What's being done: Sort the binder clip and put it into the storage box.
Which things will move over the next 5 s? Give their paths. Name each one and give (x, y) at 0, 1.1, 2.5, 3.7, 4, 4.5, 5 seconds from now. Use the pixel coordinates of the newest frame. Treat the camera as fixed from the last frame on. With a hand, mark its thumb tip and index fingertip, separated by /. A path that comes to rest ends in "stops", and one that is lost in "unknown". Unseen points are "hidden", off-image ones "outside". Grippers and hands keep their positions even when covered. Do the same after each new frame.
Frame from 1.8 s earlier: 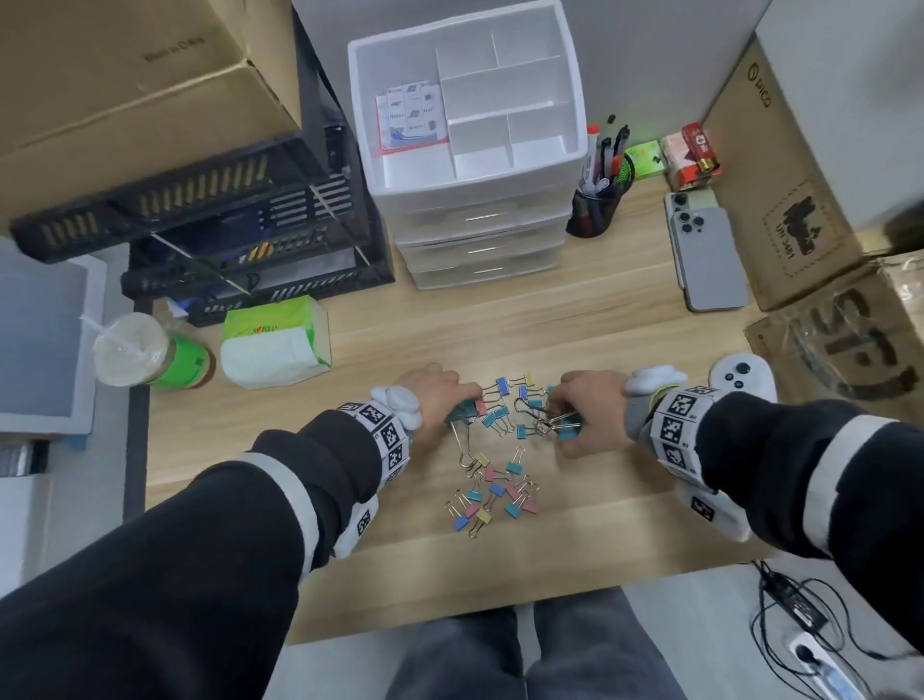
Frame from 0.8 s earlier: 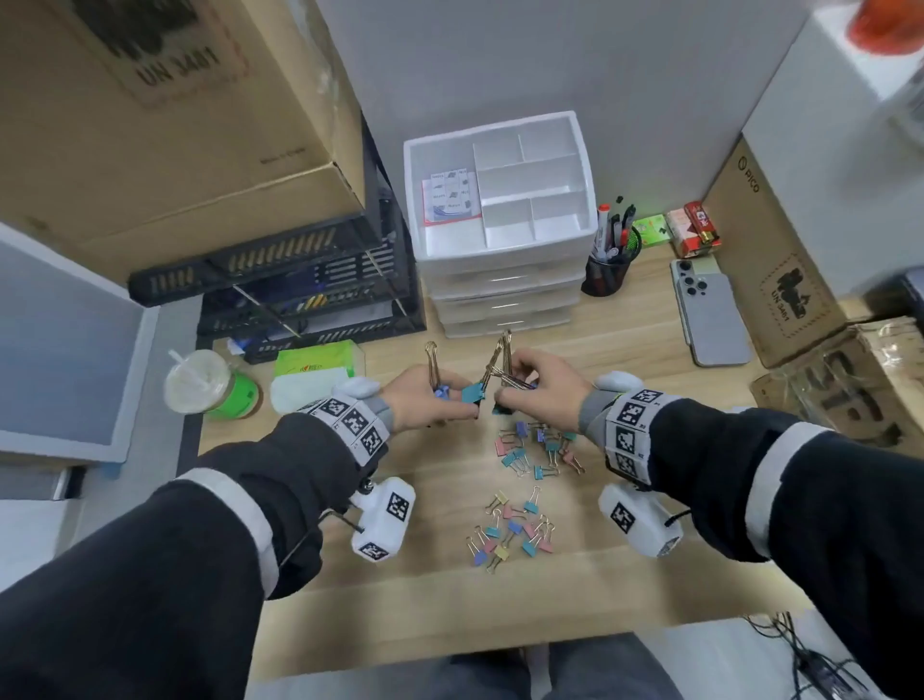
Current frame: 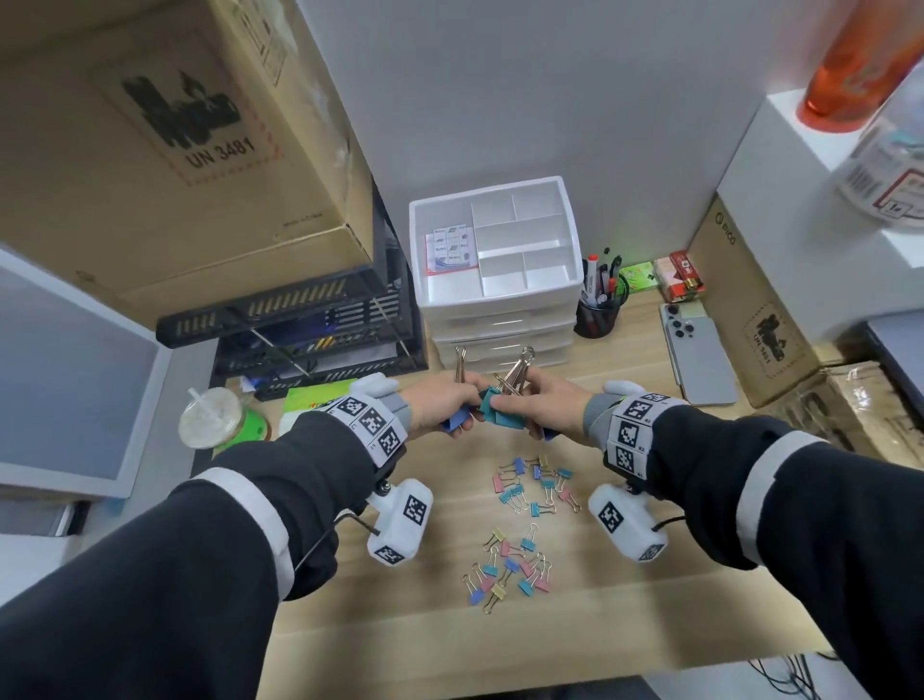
large teal binder clips: (502, 407) (499, 224) (497, 240) stops
large blue binder clips: (458, 417) (429, 251) (469, 317) (486, 316) (487, 316) (490, 302) (522, 230)
left hand: (479, 403)/(495, 403) (464, 273)/(443, 252) (466, 238)/(477, 288) (504, 300)/(494, 307) (506, 297)/(497, 306) (507, 286)/(503, 292) (501, 231)/(484, 236)
right hand: (488, 398)/(501, 393) (495, 188)/(497, 196) (459, 276)/(471, 289) (500, 267)/(494, 254) (491, 249)/(504, 247) (497, 259)/(508, 236) (529, 201)/(532, 186)

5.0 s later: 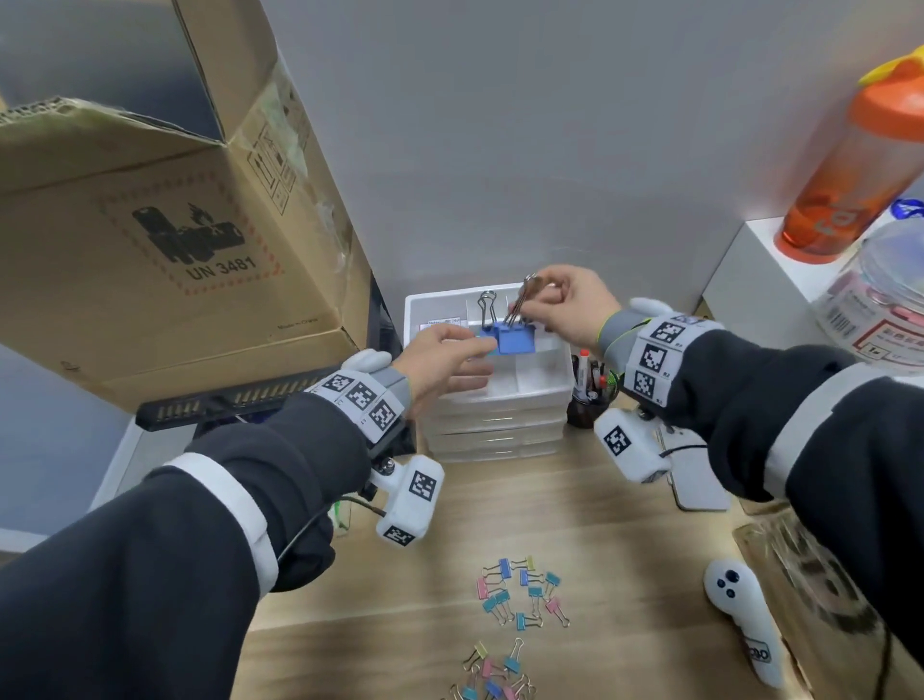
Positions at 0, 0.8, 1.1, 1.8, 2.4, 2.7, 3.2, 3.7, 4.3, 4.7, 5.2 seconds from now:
small teal binder clips: (505, 600) (505, 600) (505, 600) (505, 600) (505, 600) (505, 600) (505, 600) (537, 604) (524, 617) stops
left hand: (493, 342)/(476, 340) (454, 363)/(451, 367) (444, 381)/(441, 385) (461, 602)/(457, 594) (483, 612)/(495, 601) (477, 614)/(484, 615) (464, 607)/(463, 630) (504, 638)/(498, 609) (507, 609)/(498, 603) (503, 608)/(483, 580) (486, 596)/(469, 593)
right hand: (521, 313)/(524, 301) (539, 342)/(526, 291) (536, 345)/(536, 300) (550, 569)/(544, 566) (577, 595)/(576, 590) (576, 596)/(570, 591) (538, 599)/(529, 592) (540, 613)/(531, 593) (557, 587)/(546, 585) (531, 571)/(538, 603) (519, 614)/(537, 604)

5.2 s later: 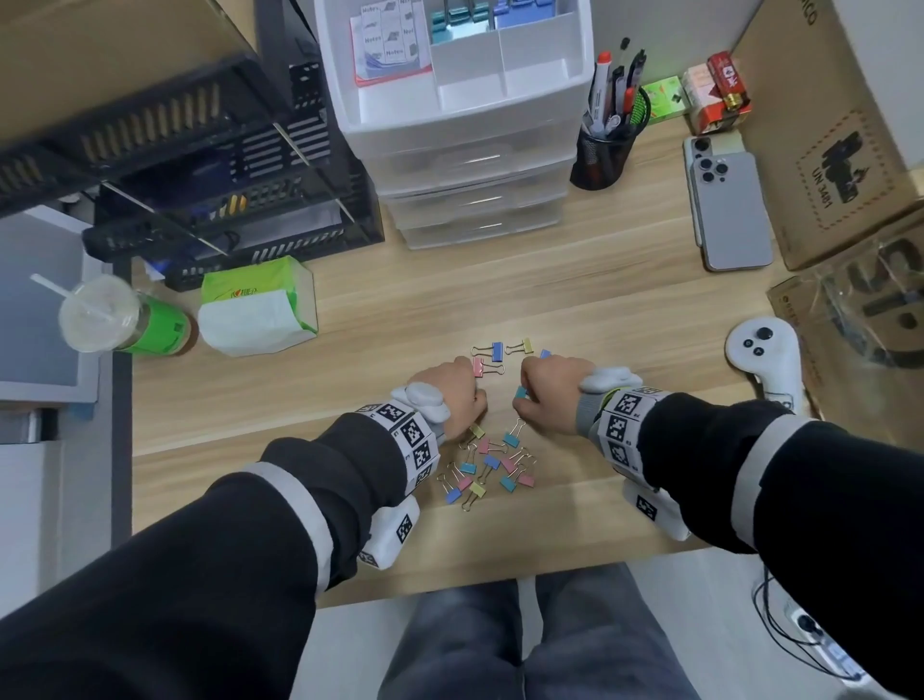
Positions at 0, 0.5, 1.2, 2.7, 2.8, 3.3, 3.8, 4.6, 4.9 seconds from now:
small teal binder clips: (523, 393) (533, 391) (509, 440) (506, 484) (508, 483) (518, 393) (499, 372) (513, 264) (518, 32)
left hand: (479, 382)/(460, 381) (446, 389)/(454, 400) (461, 447)/(449, 445) (459, 425)/(442, 444) (457, 424)/(439, 443) (447, 378)/(435, 402) (512, 307)/(498, 329) (439, 165)/(442, 197) (364, 64)/(362, 48)
right hand: (515, 395)/(535, 384) (502, 359)/(510, 395) (519, 444)/(505, 433) (513, 496)/(499, 476) (512, 487)/(498, 471) (517, 384)/(512, 397) (475, 333)/(462, 354) (480, 244)/(494, 263) (482, 13)/(497, 25)

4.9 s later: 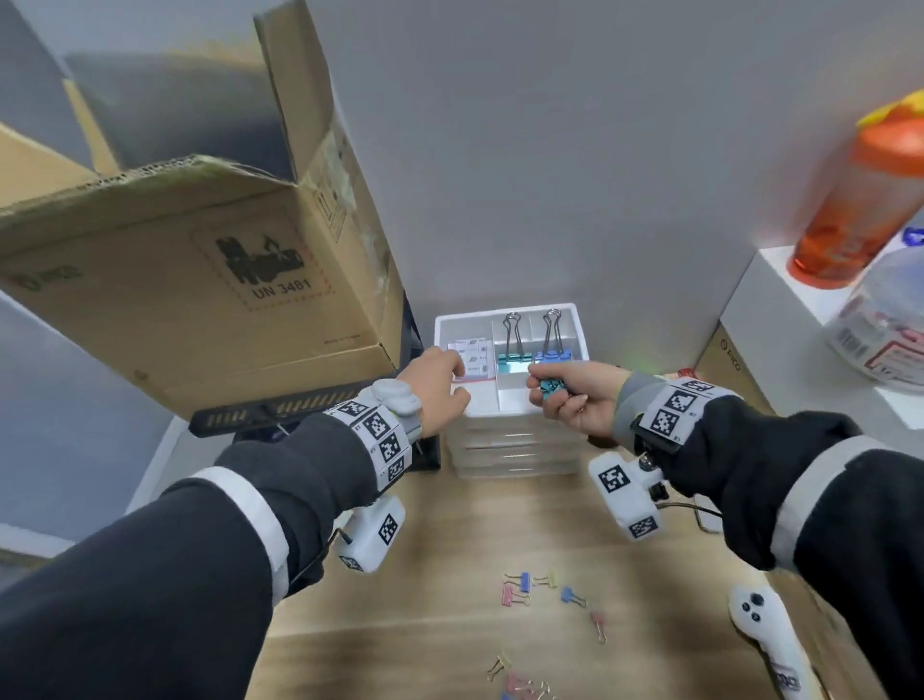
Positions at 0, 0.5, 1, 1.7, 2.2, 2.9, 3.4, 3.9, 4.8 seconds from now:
small teal binder clips: (550, 385) (532, 282) (519, 310) (524, 310) hidden hidden hidden hidden hidden
left hand: (461, 387)/(460, 375) (495, 334)/(514, 305) (495, 342)/(511, 319) (490, 351)/(504, 320) (490, 367)/(505, 315) (469, 385)/(468, 337) (460, 501)/(458, 496) (457, 625)/(458, 623) (526, 572)/(529, 558)
right hand: (530, 370)/(539, 383) (517, 284)/(517, 287) (510, 326)/(506, 327) (505, 330)/(506, 334) (519, 299)/(516, 306) (523, 280)/(514, 288) (496, 412)/(499, 415) (560, 605)/(575, 585) (590, 582)/(583, 576)

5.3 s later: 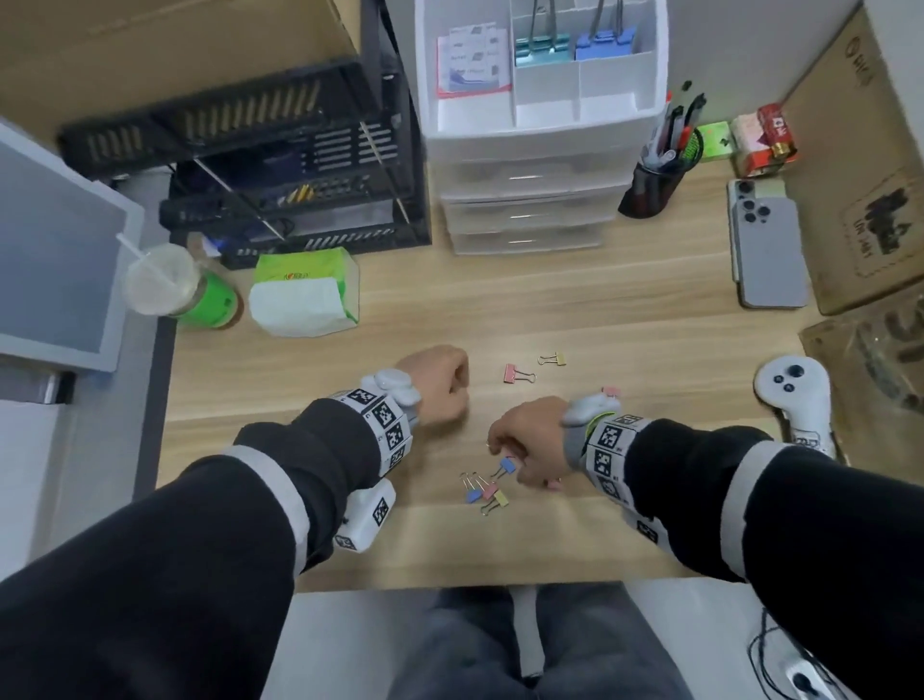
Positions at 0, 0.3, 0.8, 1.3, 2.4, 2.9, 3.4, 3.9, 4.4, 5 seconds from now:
small blue binder clips: (515, 413) (503, 454) (536, 398) (549, 390) (571, 259) (573, 239) (549, 170) (526, 104) (533, 108) (533, 108)
left hand: (457, 389)/(461, 387) (454, 477)/(464, 451) (482, 487)/(468, 468) (466, 454)/(468, 436) (596, 271)/(593, 245) (563, 185)/(558, 167) (454, 141)/(446, 99) (458, 159)/(445, 120) (448, 226)/(436, 225) (490, 369)/(496, 363)
right hand: (531, 474)/(501, 457) (509, 470)/(504, 449) (535, 409)/(538, 400) (554, 400)/(545, 390) (539, 243)/(515, 242) (543, 212)/(549, 221) (555, 70)/(550, 70) (538, 94)/(548, 86) (545, 108)/(533, 111) (604, 399)/(630, 396)

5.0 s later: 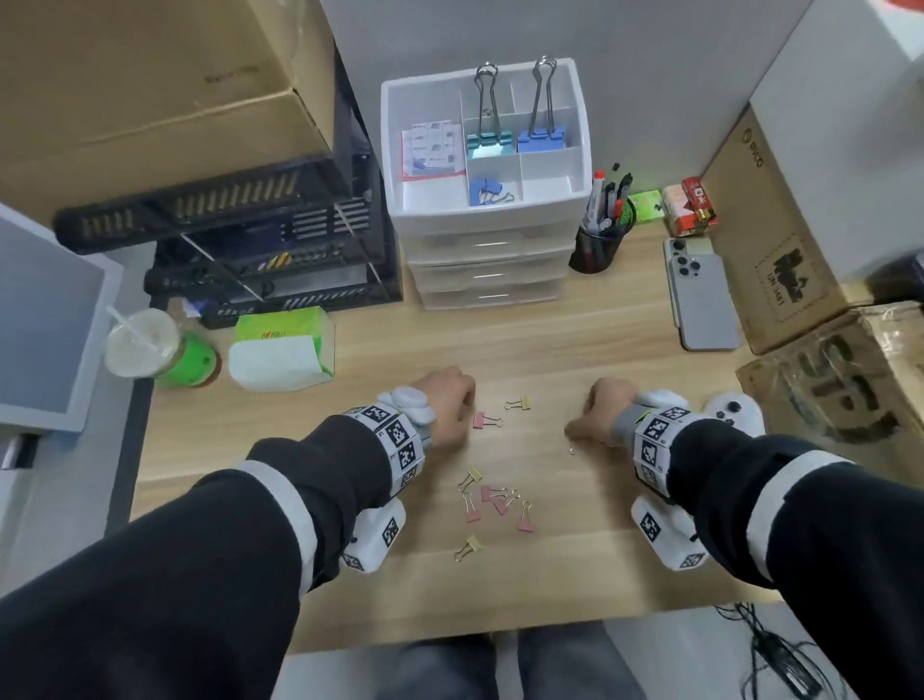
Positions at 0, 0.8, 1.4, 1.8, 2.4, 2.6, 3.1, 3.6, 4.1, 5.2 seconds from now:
small pink binder clips: (495, 501) (495, 501) (495, 501) (495, 501) (498, 500) (496, 499) (500, 490) (512, 504) (524, 492) (534, 364)
left hand: (460, 416)/(465, 411) (469, 425)/(459, 440) (462, 508)/(476, 503) (474, 520)/(473, 511) (454, 473)/(440, 472) (449, 468)/(443, 467) (481, 499)/(476, 480) (507, 519)/(503, 480) (503, 488)/(489, 485) (532, 338)/(538, 343)
right hand: (567, 441)/(591, 437) (532, 473)/(528, 481) (529, 526)/(532, 511) (534, 465)/(540, 488) (503, 531)/(496, 485) (493, 521)/(489, 487) (493, 500)/(499, 485) (522, 494)/(533, 478) (528, 498)/(548, 490) (511, 341)/(496, 343)

